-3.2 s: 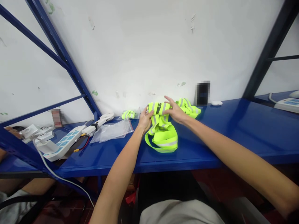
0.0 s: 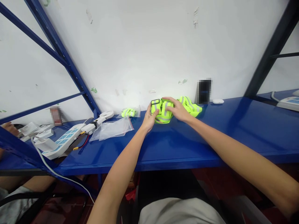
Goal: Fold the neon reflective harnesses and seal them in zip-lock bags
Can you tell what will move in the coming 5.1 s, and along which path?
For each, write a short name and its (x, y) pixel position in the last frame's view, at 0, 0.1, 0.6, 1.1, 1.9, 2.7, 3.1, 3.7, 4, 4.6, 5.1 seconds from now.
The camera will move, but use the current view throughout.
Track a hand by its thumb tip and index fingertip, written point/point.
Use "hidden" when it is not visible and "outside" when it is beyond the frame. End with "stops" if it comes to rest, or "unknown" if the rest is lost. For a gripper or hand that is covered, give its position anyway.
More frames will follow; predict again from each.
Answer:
neon reflective harness: (162, 111) (161, 113) (158, 114) (164, 105) (165, 117) (159, 121) (160, 121) (160, 122) (155, 126) (155, 127) (155, 124)
left hand: (161, 110)/(155, 102) (161, 111)/(154, 102) (152, 108)/(149, 102) (154, 112)/(152, 104) (159, 118)/(164, 109) (157, 122)/(159, 118) (157, 123)/(159, 122) (157, 121)/(157, 124) (158, 124)/(158, 121) (160, 126)/(160, 115) (153, 121)/(156, 114)
right hand: (167, 109)/(161, 99) (166, 111)/(161, 100) (159, 116)/(159, 103) (164, 106)/(166, 100) (163, 116)/(160, 113) (157, 126)/(162, 121) (161, 126)/(158, 116) (160, 122)/(161, 122) (158, 128)/(157, 126) (155, 127)/(152, 120) (156, 119)/(156, 122)

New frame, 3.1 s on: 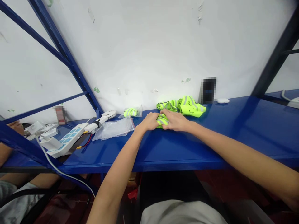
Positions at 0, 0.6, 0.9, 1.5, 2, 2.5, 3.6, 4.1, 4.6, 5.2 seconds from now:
neon reflective harness: (162, 121) (162, 122) (157, 126) (157, 127) (157, 124) (163, 116) (161, 119) (167, 116) (170, 115) (167, 111)
clear zip-lock bag: (117, 128) (117, 128) (117, 128) (117, 128) (117, 128) (116, 128) (137, 125) (144, 121) (148, 120) (150, 118)
left hand: (159, 123)/(161, 122) (159, 121)/(159, 124) (160, 124)/(160, 121) (162, 126)/(163, 114) (155, 121)/(158, 113) (133, 119)/(130, 115) (153, 113)/(155, 111) (164, 121)/(162, 110) (164, 121)/(163, 110) (162, 117)/(157, 105)
right hand: (163, 126)/(160, 116) (162, 122)/(163, 122) (160, 128)/(159, 126) (157, 127)/(155, 119) (158, 119)/(159, 122) (165, 111)/(166, 112) (164, 114)/(163, 115) (170, 109)/(170, 110) (171, 108)/(173, 108) (170, 107)/(169, 106)

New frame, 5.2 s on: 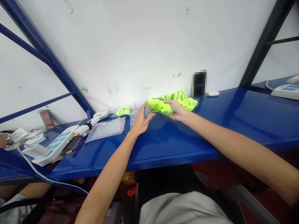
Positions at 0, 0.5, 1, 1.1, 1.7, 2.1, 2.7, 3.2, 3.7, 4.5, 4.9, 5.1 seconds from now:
neon reflective harness: (160, 107) (159, 113) (161, 115) (162, 115) (156, 113) (156, 112) (157, 110) (154, 116) (154, 113) (155, 118) (156, 116) (151, 114)
clear zip-lock bag: (139, 116) (137, 118) (138, 120) (138, 120) (134, 122) (137, 121) (143, 118) (144, 120) (143, 117) (149, 120) (150, 120) (145, 117)
left hand: (154, 113)/(149, 101) (154, 115)/(150, 104) (161, 124)/(158, 109) (162, 128)/(158, 108) (154, 118)/(151, 108) (153, 117)/(150, 112) (157, 120)/(152, 106) (155, 126)/(154, 108) (154, 122)/(151, 106) (161, 122)/(160, 112) (161, 120)/(160, 111) (158, 116)/(155, 108)
right hand: (163, 103)/(161, 102) (159, 108)/(162, 108) (161, 109)/(164, 109) (161, 108)/(164, 108) (156, 105)/(155, 106) (156, 121)/(152, 107) (156, 106)/(157, 110) (152, 114)/(153, 113) (154, 109)/(154, 108) (156, 113)/(154, 114) (159, 110)/(155, 107) (153, 119)/(151, 114)

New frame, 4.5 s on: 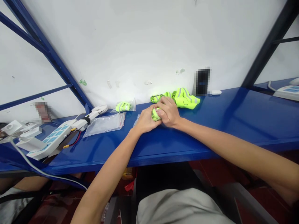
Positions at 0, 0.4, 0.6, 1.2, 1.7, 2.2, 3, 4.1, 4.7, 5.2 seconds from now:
neon reflective harness: (156, 114) (158, 113) (152, 110) (152, 121) (152, 130) (152, 132) (152, 133) (154, 137) (152, 133) (151, 130)
clear zip-lock bag: (152, 116) (156, 114) (151, 111) (159, 109) (152, 129) (152, 131) (152, 133) (154, 136) (151, 132) (150, 128)
left hand: (162, 119)/(161, 108) (163, 116)/(162, 108) (159, 113)/(157, 104) (166, 110)/(168, 96) (150, 98)/(152, 104) (154, 114)/(151, 119) (155, 111)/(153, 116) (157, 116)/(154, 119) (154, 115)/(150, 118) (148, 106)/(151, 112)
right hand: (158, 109)/(156, 110) (161, 106)/(158, 103) (155, 115)/(153, 110) (157, 116)/(161, 117) (160, 111)/(160, 115) (158, 116)/(162, 118) (157, 116)/(157, 118) (158, 118)/(163, 121) (165, 121)/(175, 126) (161, 108)/(162, 113)

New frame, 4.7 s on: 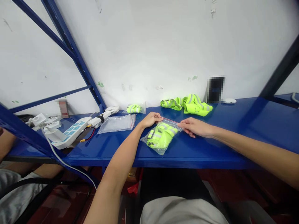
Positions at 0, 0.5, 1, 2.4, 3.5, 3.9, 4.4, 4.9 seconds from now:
neon reflective harness: (161, 136) (160, 133) (148, 105) stops
clear zip-lock bag: (161, 134) (160, 131) (150, 104) stops
neon reflective harness: (171, 104) (171, 104) (171, 104) (172, 122) (176, 132) (182, 148) (171, 149) (168, 145)
left hand: (164, 119)/(159, 121) (159, 109)/(161, 115) (155, 110)/(157, 112) (166, 118)/(161, 105) unknown
right hand: (175, 125)/(185, 131) (172, 113)/(173, 117) unknown

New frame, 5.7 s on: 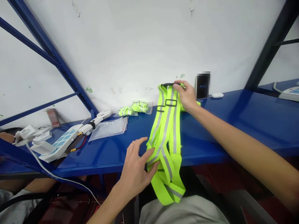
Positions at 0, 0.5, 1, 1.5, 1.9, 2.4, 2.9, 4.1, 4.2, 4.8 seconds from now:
neon reflective harness: (166, 140) (166, 142) (170, 149) (169, 149) (168, 150) (164, 152) (164, 153) (169, 152) (170, 153) (165, 148)
left hand: (156, 161)/(157, 151) (147, 114)/(138, 98) (156, 114)/(155, 110) (155, 113)/(154, 106) (157, 113)/(157, 112) (154, 111)/(152, 108) (152, 111)/(152, 109) (150, 107)/(152, 107) (146, 105)/(154, 108) (152, 110)/(149, 105)
right hand: (173, 85)/(174, 83) (166, 100)/(163, 92) (159, 112)/(160, 103) (161, 111)/(158, 108) (165, 111)/(161, 101) (157, 112)/(154, 102) (158, 111)/(159, 95) (160, 106)/(158, 102) (161, 107)/(159, 104) (160, 106)/(158, 101)

